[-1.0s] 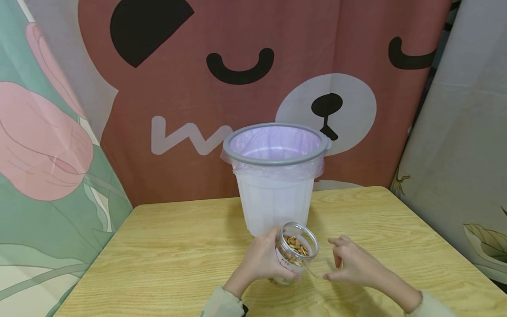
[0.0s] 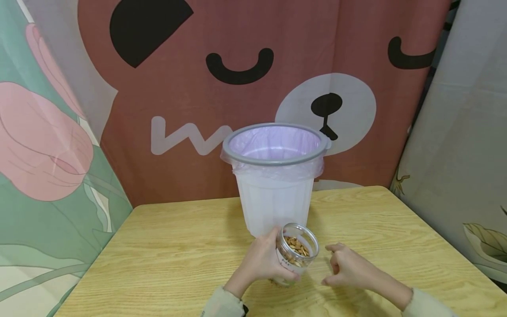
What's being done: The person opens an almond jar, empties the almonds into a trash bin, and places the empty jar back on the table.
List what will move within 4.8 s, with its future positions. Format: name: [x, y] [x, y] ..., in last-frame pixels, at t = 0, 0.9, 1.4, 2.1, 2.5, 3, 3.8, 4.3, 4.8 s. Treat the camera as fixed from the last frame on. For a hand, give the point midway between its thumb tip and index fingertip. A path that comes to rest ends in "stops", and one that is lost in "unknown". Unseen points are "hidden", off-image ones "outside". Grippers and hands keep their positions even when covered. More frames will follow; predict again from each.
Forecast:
right hand: [334, 280] [334, 280] [333, 283] [333, 287] [334, 286] [330, 272] [331, 237] [333, 210] [335, 193]

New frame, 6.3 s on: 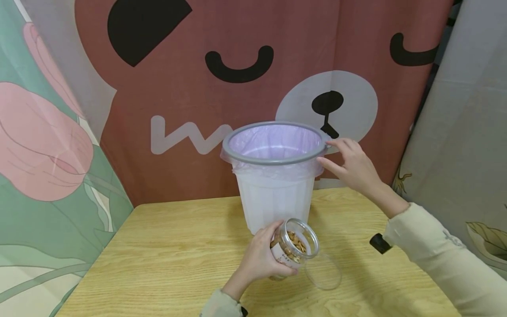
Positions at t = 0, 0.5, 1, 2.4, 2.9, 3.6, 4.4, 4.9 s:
clear plastic jar with white label: [292, 247] [292, 248] [291, 247] [283, 230] [279, 223] [276, 216] [276, 208] [275, 203]
bunch of brown almonds: [294, 245] [294, 245] [294, 244] [285, 229] [282, 222] [280, 215] [279, 207] [279, 202]
left hand: [294, 246] [294, 248] [292, 248] [285, 233] [280, 226] [278, 219] [277, 212] [277, 208]

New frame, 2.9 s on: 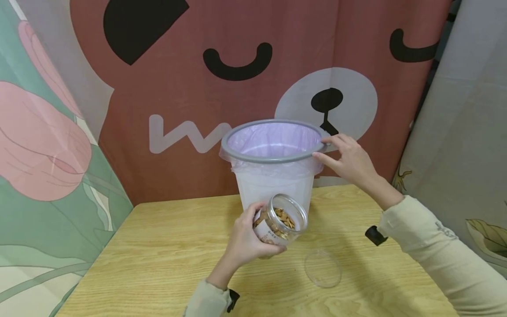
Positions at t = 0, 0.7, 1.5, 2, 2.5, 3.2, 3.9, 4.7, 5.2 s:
clear plastic jar with white label: [278, 222] [275, 215] [275, 207] [274, 202] [274, 197] [274, 191] [271, 184] [264, 173] [262, 168]
bunch of brown almonds: [281, 221] [279, 214] [278, 206] [277, 201] [277, 197] [277, 191] [274, 184] [267, 174] [266, 168]
left hand: [279, 225] [277, 218] [276, 211] [276, 207] [275, 203] [275, 197] [271, 189] [264, 178] [263, 173]

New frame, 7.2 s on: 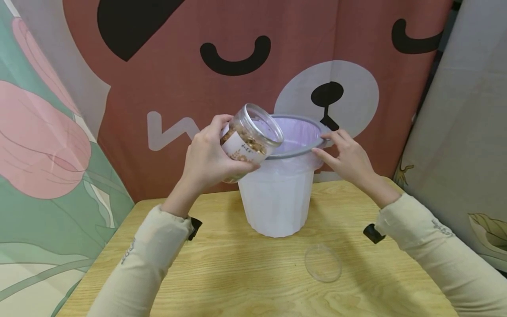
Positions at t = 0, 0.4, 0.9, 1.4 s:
clear plastic jar with white label: [246, 140] [242, 137] [235, 132] [232, 128]
bunch of brown almonds: [250, 144] [246, 140] [241, 136] [239, 133]
left hand: [247, 143] [241, 138] [236, 132] [235, 128]

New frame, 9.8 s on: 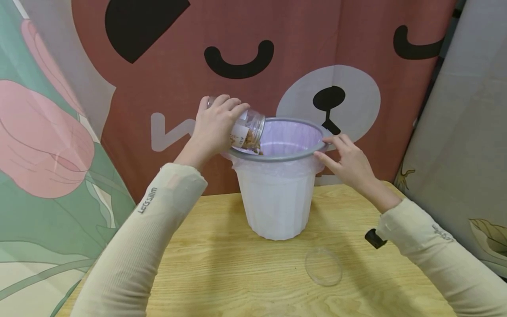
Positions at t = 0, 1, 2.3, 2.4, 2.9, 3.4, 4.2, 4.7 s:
clear plastic jar with white label: [235, 124] [238, 119] [242, 118] [242, 118] [244, 118] [242, 113] [245, 108] [246, 115]
left hand: [240, 124] [242, 116] [241, 112] [241, 111] [244, 113] [241, 108] [244, 103] [247, 110]

